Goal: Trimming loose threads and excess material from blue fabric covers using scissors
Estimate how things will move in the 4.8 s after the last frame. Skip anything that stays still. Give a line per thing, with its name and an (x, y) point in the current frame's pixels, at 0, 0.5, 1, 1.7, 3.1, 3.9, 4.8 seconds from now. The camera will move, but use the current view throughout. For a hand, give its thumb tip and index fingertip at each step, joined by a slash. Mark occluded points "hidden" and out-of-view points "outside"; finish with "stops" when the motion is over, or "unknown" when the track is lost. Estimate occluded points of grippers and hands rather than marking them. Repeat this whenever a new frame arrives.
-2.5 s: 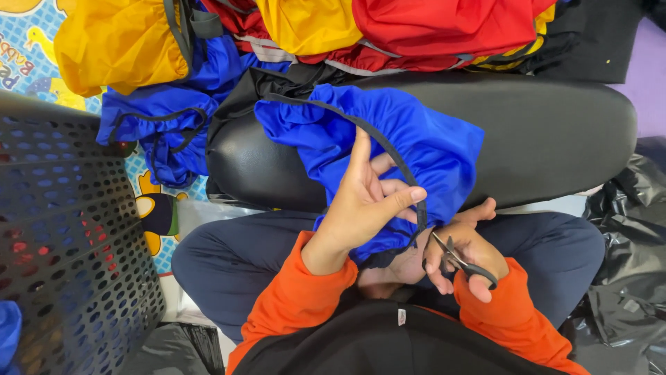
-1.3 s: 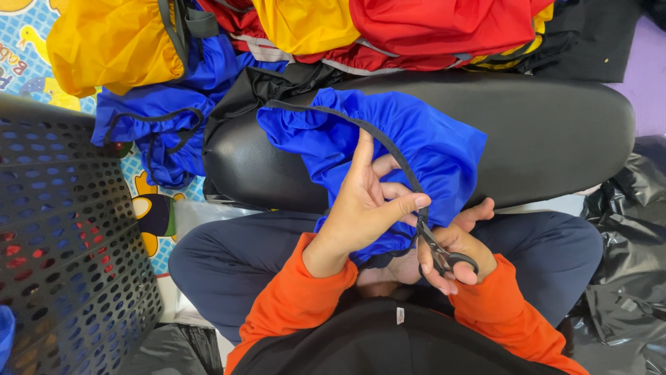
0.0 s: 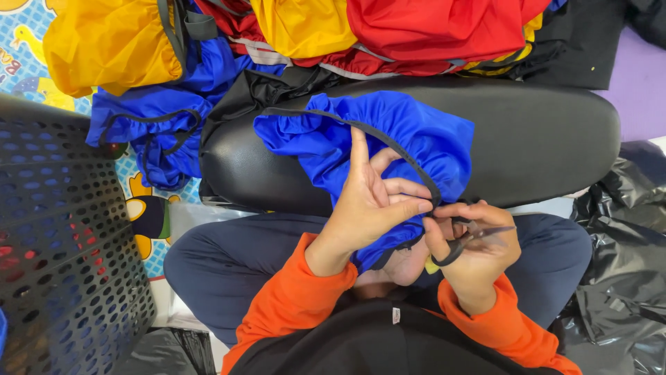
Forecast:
black-handled scissors: (468, 236) (463, 238) (453, 224) (450, 223) (462, 222) (446, 224) (446, 213)
left hand: (424, 204)/(352, 120) (432, 210)/(355, 124) (434, 205)/(361, 121) (430, 199)/(354, 122) (425, 194)/(362, 127) stops
right hand: (426, 220)/(467, 213) (422, 239)/(454, 210) (442, 209)/(459, 211) (442, 213)/(459, 208) (437, 207)/(458, 198) (424, 219)/(452, 207) (464, 195)/(460, 203)

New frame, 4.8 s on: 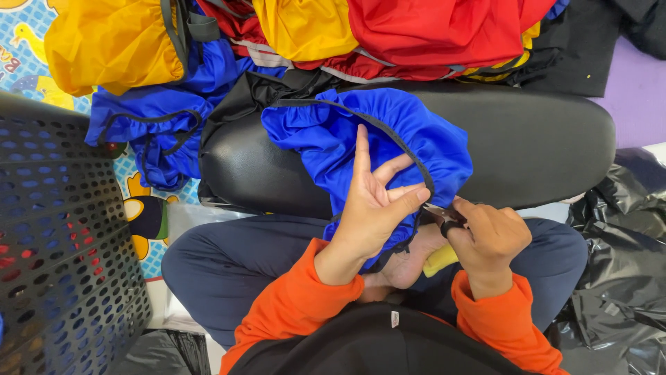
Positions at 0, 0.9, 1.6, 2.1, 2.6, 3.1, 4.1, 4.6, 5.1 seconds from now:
blue fabric cover with black trim: (379, 151) (379, 154) (384, 202) (375, 183) (462, 289) (416, 211) (429, 219) (414, 214) (408, 198)
black-handled scissors: (445, 217) (478, 226) (517, 230) (438, 260) outside (535, 163) (559, 203) (507, 170) (552, 154)
left hand: (425, 195)/(358, 128) (422, 195)/(364, 123) (448, 237)/(432, 228) (425, 195)/(411, 203) (398, 247)/(378, 276) (382, 170)/(387, 153) (416, 192)/(429, 177) (389, 199)/(391, 196) (344, 162)/(357, 144)
right hand: (462, 200)/(459, 207) (429, 234)/(457, 212) (467, 233)/(494, 216) (392, 263)/(438, 244) (639, 284)/(631, 255) (497, 176)/(510, 150) (529, 243)/(525, 203) (489, 166)/(505, 145) (510, 169)/(519, 138)

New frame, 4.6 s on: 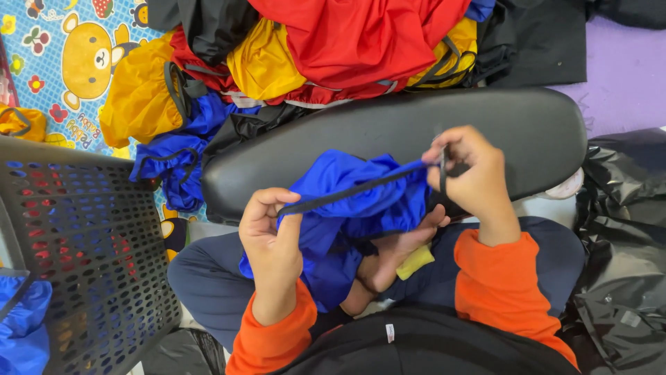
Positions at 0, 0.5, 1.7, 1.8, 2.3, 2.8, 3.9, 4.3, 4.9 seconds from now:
blue fabric cover with black trim: (338, 214) (346, 202) (353, 209) (352, 210) (347, 197) (348, 197) (358, 184) (368, 189) (348, 190)
black-handled scissors: (443, 169) (483, 149) (457, 147) (454, 148) (467, 142) (479, 147) (490, 140) (474, 142) (483, 134)
left hand: (297, 200)/(293, 197) (288, 176)/(293, 160) (378, 179)/(378, 180) (373, 179)/(374, 183) (322, 146)/(330, 154) (317, 150)/(325, 165) (389, 186)/(389, 177) (354, 186)/(360, 147) (290, 205)/(267, 174)
right hand: (427, 167)/(435, 146) (446, 168)/(450, 138) (436, 179)/(434, 146) (434, 179)/(433, 144) (440, 175)/(449, 139) (449, 174)/(455, 149) (446, 154)/(471, 136) (443, 139)/(470, 125) (458, 144)/(493, 128)

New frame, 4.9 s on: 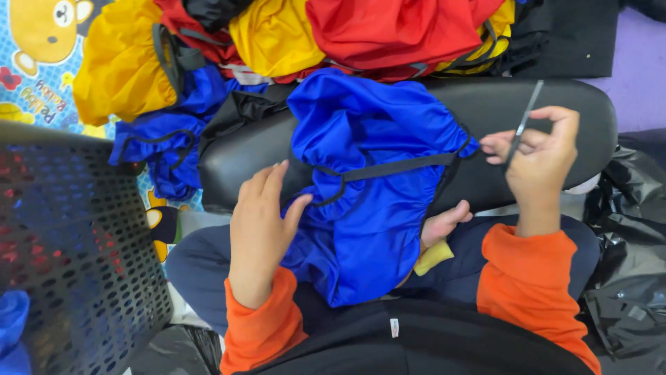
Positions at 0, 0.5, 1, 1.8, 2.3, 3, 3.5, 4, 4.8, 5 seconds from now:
blue fabric cover with black trim: (369, 182) (369, 182) (369, 182) (356, 199) (355, 192) (363, 206) (362, 212) (394, 117) (398, 143) (401, 142)
black-handled scissors: (521, 127) (456, 263) (357, 235) (233, 163) (218, 166) hidden hidden hidden hidden hidden
left hand: (309, 198)/(284, 163) (413, 310)/(414, 256) (351, 225)/(361, 229) (257, 173)/(193, 173) (251, 176)/(243, 184) (225, 195)/(217, 202) (274, 197)/(272, 194) (261, 291)/(272, 295) (272, 227)/(255, 240) (255, 277)/(243, 294)
right hand: (491, 136)/(534, 121) (440, 265)/(462, 269) (365, 256)/(378, 259) (424, 218)/(417, 179) (391, 136)/(403, 106) (465, 171)/(460, 155) (455, 147)/(454, 141) outside (541, 159)/(562, 142) (537, 149)/(570, 125)

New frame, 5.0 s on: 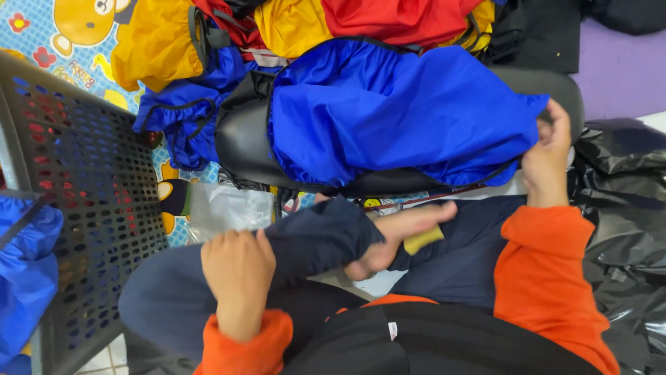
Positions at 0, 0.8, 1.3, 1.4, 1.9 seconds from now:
blue fabric cover with black trim: (401, 117) (399, 110) (403, 107) (402, 107) (385, 112)
small yellow cloth: (424, 240) (438, 243) (459, 263) (478, 267) (374, 167)
left hand: (263, 229)/(250, 246) (260, 144)/(256, 156) (278, 123)/(272, 123) (275, 124)/(272, 126) (243, 128)/(242, 120)
right hand: (519, 121)/(546, 99) (436, 261)/(440, 236) (486, 279)/(486, 273) (502, 282)/(501, 274) (382, 187)/(374, 159)

